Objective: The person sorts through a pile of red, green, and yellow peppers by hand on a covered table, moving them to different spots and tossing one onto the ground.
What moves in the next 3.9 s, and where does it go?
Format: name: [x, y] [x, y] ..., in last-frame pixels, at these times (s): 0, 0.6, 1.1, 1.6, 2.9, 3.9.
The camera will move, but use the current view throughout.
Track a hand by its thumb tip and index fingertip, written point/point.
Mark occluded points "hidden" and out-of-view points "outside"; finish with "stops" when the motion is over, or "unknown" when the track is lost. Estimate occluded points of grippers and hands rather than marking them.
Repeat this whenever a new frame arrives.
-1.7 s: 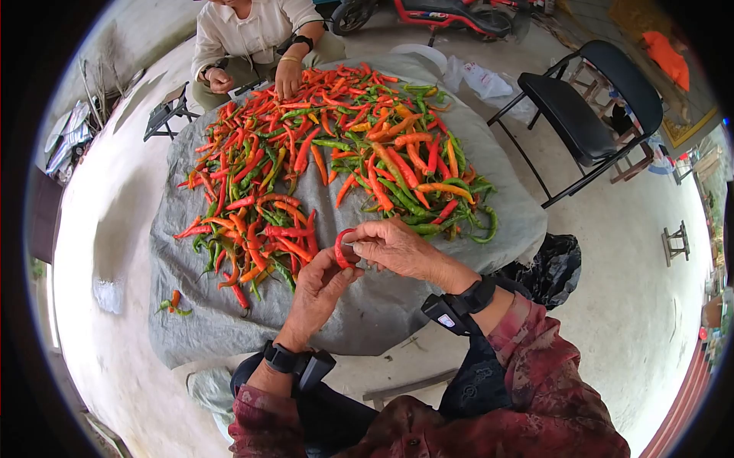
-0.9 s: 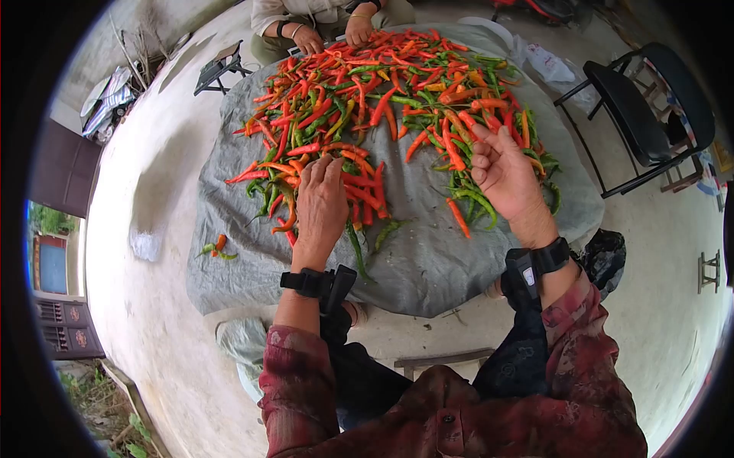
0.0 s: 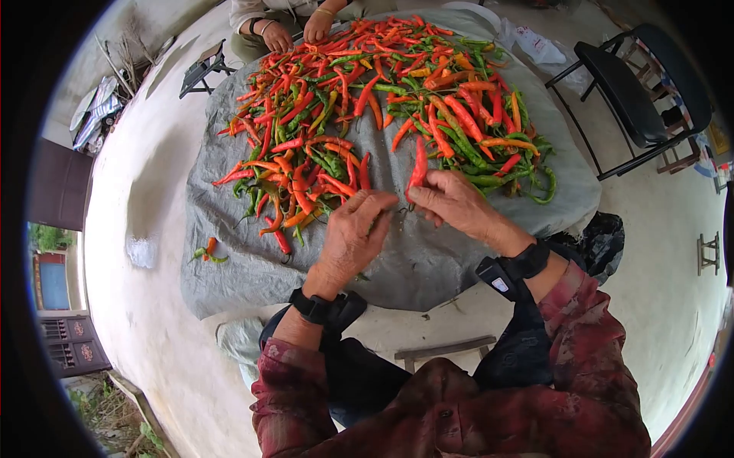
thick red pepper: [419, 166] [488, 167] hidden hidden hidden hidden
long orange-red pepper: [337, 184] [370, 173] [397, 164] hidden hidden hidden
curved dark orange pepper: [331, 141] [331, 141] [331, 141] [331, 141] [331, 141] [449, 83]
left hand: [386, 213]/[393, 196] [375, 201]/[382, 176] [373, 205]/[369, 183] [370, 199]/[367, 183] [387, 179]/[390, 170] [354, 214]/[348, 196]
right hand: [407, 197]/[412, 205] [403, 196]/[404, 209] [425, 169]/[419, 192] [413, 190]/[407, 201] [445, 154]/[434, 165] [462, 108]/[439, 109]

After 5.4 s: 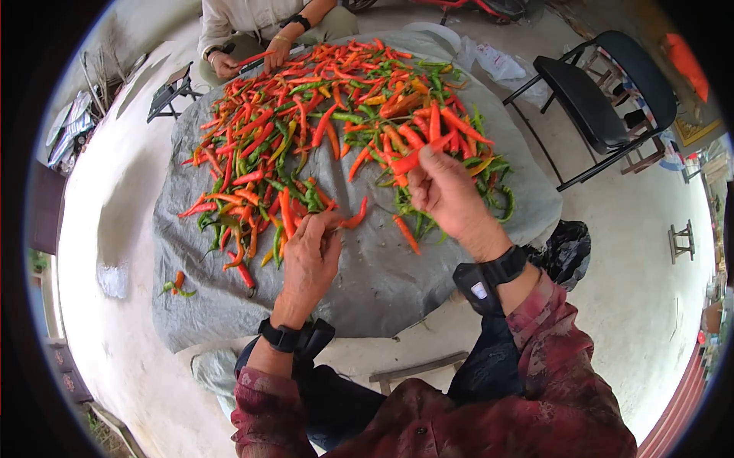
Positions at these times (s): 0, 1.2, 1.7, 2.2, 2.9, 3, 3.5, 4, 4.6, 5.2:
wrinkled light green pepper: hidden hidden hidden hidden [345, 188] [341, 197] [364, 196] [380, 162] [400, 102] [400, 102]
thin hooked red pepper: hidden hidden hidden hidden [330, 249] [333, 250] [318, 262] stops
yellow-orange pepper: hidden hidden hidden hidden hidden [333, 214] [339, 254] stops
long curved green pepper: hidden hidden hidden hidden hidden hidden [338, 244] [338, 244] [338, 244] [346, 164]
left hand: [335, 235]/[335, 215] [326, 211]/[312, 181] [295, 224]/[290, 190] [312, 226]/[308, 191] [329, 248]/[328, 201] [325, 245]/[322, 197] [270, 217]/[256, 191] [318, 230]/[318, 212] [308, 222]/[314, 200] [277, 234]/[281, 217]
right hand: [430, 144]/[418, 167] [419, 160]/[416, 178] [387, 192]/[380, 188] [362, 211]/[357, 203] [344, 208]/[341, 214] [349, 205]/[346, 208] [381, 178]/[373, 171] [421, 159]/[413, 153] [370, 223]/[366, 211] [382, 180]/[381, 166]

